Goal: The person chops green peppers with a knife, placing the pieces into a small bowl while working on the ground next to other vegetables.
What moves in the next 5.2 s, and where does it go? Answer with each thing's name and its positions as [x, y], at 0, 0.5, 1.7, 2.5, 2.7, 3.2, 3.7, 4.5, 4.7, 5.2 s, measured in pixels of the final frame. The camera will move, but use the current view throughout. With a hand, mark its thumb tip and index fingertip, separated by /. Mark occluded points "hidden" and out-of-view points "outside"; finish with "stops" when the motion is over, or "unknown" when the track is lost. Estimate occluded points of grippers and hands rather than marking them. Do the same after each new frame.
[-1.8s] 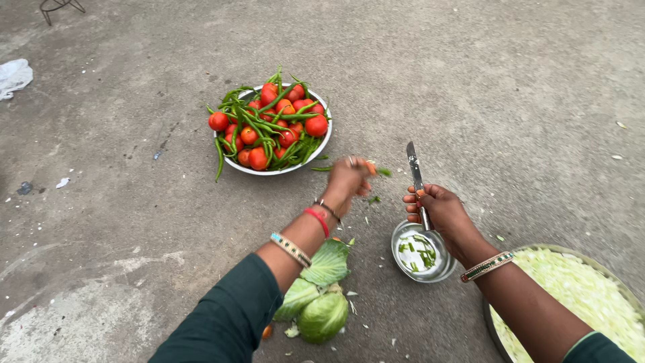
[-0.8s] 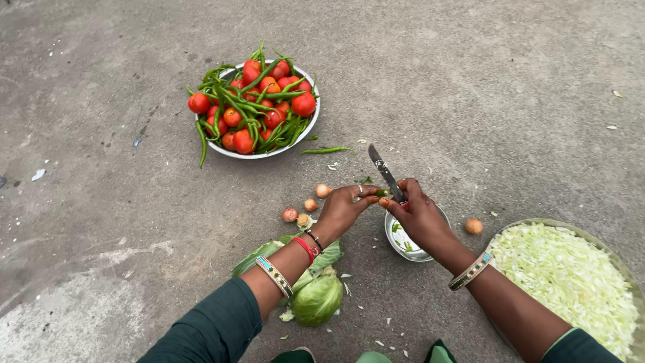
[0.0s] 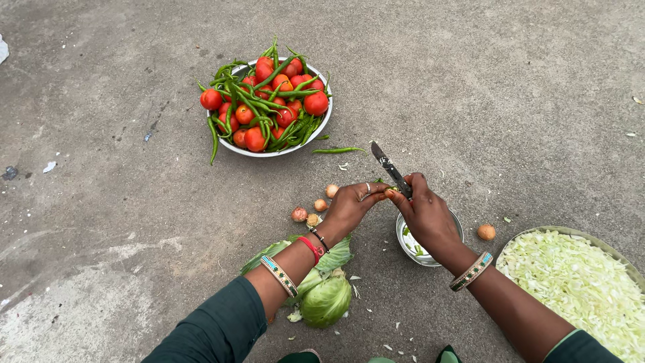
small kitchen knife: [397, 177] [397, 182] [402, 180] [436, 191] [457, 190] [447, 193] [435, 198] [436, 199] [430, 205] [436, 201]
green chili pepper: [390, 190] [387, 188] [393, 195] [435, 196] [431, 197] [440, 201] [439, 202] [430, 207] [426, 204] [430, 209]
left hand: [384, 197]/[388, 189] [387, 196]/[391, 189] [389, 202]/[396, 199] [428, 204]/[436, 205] [425, 203]/[432, 207] [434, 208]/[440, 216] [432, 211]/[436, 216] [428, 211]/[428, 209] [417, 210]/[421, 210] [431, 213]/[425, 223]
right hand: [389, 193]/[407, 185] [391, 192]/[404, 198] [398, 197]/[415, 194] [439, 203]/[448, 214] [447, 207]/[461, 208] [443, 206]/[455, 212] [439, 209]/[446, 219] [437, 205]/[442, 228] [436, 213]/[436, 232] [435, 208]/[432, 227]

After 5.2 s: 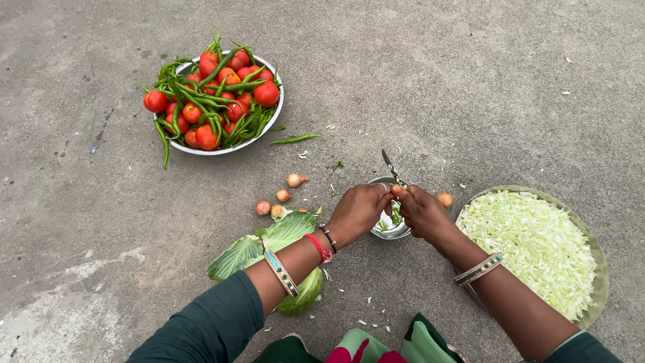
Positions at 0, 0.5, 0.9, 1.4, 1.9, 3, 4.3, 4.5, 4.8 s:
small kitchen knife: [398, 182] [394, 186] [402, 182] [404, 178] [412, 183] [333, 121] [319, 125] [338, 129] [370, 132]
green chili pepper: hidden hidden hidden hidden hidden hidden hidden [269, 86] [361, 135]
left hand: [393, 194]/[390, 204] [381, 197]/[379, 199] [361, 190]/[360, 187] [358, 189]/[362, 182] [359, 187]/[362, 182] [256, 87]/[257, 91] [250, 107]/[251, 108] [267, 91]/[263, 79] [364, 136]/[354, 129]
right hand: [398, 189]/[398, 207] [401, 192]/[405, 215] [405, 186]/[422, 202] [407, 194]/[415, 182] [409, 194]/[425, 210] [334, 134]/[327, 134] [319, 133]/[311, 136] [339, 138]/[334, 140] [368, 137]/[365, 146]

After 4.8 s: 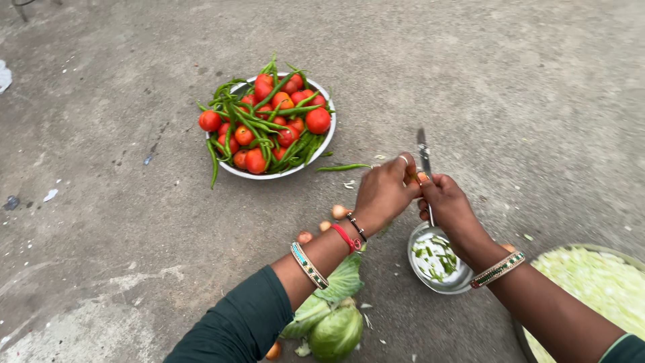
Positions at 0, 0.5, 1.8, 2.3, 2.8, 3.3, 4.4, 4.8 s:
small kitchen knife: [426, 173] [468, 189] [423, 211] [393, 218] [383, 210] [377, 211] [449, 227] [463, 239]
green chili pepper: [416, 176] [455, 199] [411, 217] [381, 217] [378, 213] [370, 211] [446, 235] [468, 240]
left hand: [420, 178]/[409, 170] [447, 206]/[445, 199] [407, 226]/[413, 219] [370, 219]/[371, 217] [371, 222]/[376, 216] [368, 219]/[368, 215] [443, 240]/[444, 237] [462, 244]/[463, 244]
right hand: [424, 179]/[418, 187] [460, 204]/[466, 203] [420, 223]/[436, 226] [382, 235]/[403, 230] [380, 223]/[395, 221] [376, 220]/[389, 234] [454, 243]/[469, 245] [476, 249]/[482, 253]

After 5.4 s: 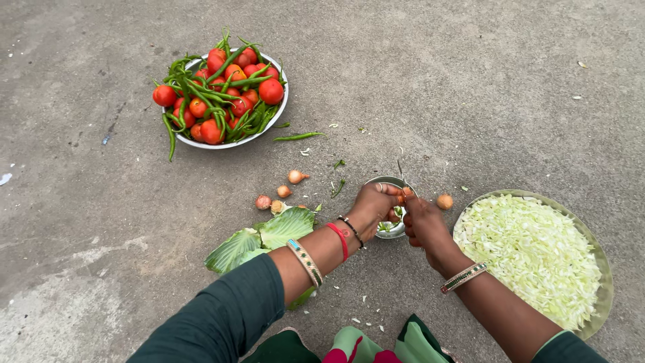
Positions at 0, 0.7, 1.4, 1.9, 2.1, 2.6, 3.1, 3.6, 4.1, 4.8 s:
small kitchen knife: [405, 187] [392, 195] [410, 196] [430, 203] [433, 214] [433, 211] [442, 220] [436, 213] [419, 194] [352, 136]
green chili pepper: [402, 194] [388, 198] hidden hidden hidden hidden hidden hidden hidden hidden
left hand: [403, 195]/[404, 196] [381, 200]/[382, 198] [379, 201]/[386, 200] [406, 202]/[408, 200] [416, 207]/[412, 206] [436, 229]/[429, 227] [449, 235]/[439, 228] [438, 234]/[429, 229] [419, 208]/[416, 198] [324, 146]/[328, 140]
right hand: [408, 194]/[406, 211] [397, 200]/[399, 222] [413, 203]/[427, 219] [439, 216]/[434, 222] [441, 221]/[432, 224] [438, 217]/[434, 223] [448, 225]/[442, 233] [442, 220]/[437, 227] [425, 208]/[422, 210] [353, 141]/[345, 144]

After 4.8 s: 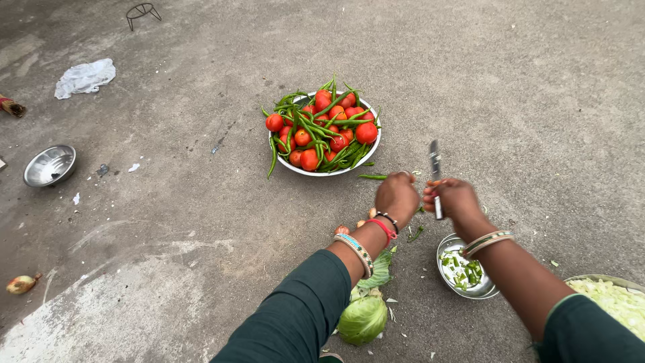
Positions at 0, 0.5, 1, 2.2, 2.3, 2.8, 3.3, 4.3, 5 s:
small kitchen knife: [436, 179] [412, 168] [421, 173] [454, 199] [454, 204] [446, 202] [437, 205] [447, 203] [474, 216]
green chili pepper: hidden hidden hidden [424, 194] [428, 204] [437, 212] [426, 210] [444, 211] [478, 214]
left hand: [408, 185]/[412, 179] [384, 162]/[383, 164] [356, 143]/[355, 145] [419, 197]/[423, 194] [422, 205]/[426, 203] [428, 217]/[436, 215] [423, 216]/[429, 217] [436, 214]/[443, 217] [466, 220]/[471, 224]
right hand: [437, 185]/[428, 186] [413, 170]/[405, 174] [426, 179]/[416, 182] [448, 207]/[449, 208] [444, 211]/[450, 213] [440, 213]/[450, 216] [433, 211]/[442, 226] [449, 214]/[459, 218] [478, 225]/[487, 239]

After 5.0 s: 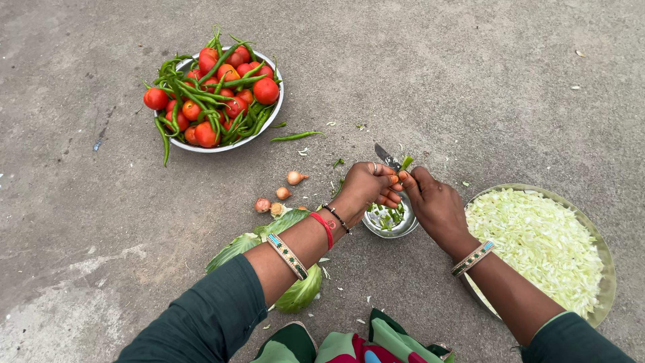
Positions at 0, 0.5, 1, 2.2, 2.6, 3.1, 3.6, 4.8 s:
small kitchen knife: [400, 169] [409, 180] [407, 186] [400, 197] [393, 200] [401, 198] stops
green chili pepper: [404, 166] [394, 182] [392, 192] [390, 194] [384, 194] [392, 192] stops
left hand: [394, 175]/[399, 178] [381, 189]/[384, 187] [383, 197]/[385, 194] [378, 197]/[380, 199] [371, 199]/[375, 200] [384, 198]/[383, 200] [372, 192]/[375, 192] [379, 194]/[381, 195]
right hand: [404, 179]/[416, 190] [403, 186]/[406, 199] [406, 187]/[407, 202] [400, 191]/[401, 209] [393, 192]/[398, 213] [400, 188]/[392, 202] [397, 188]/[396, 209] [400, 190]/[399, 209]

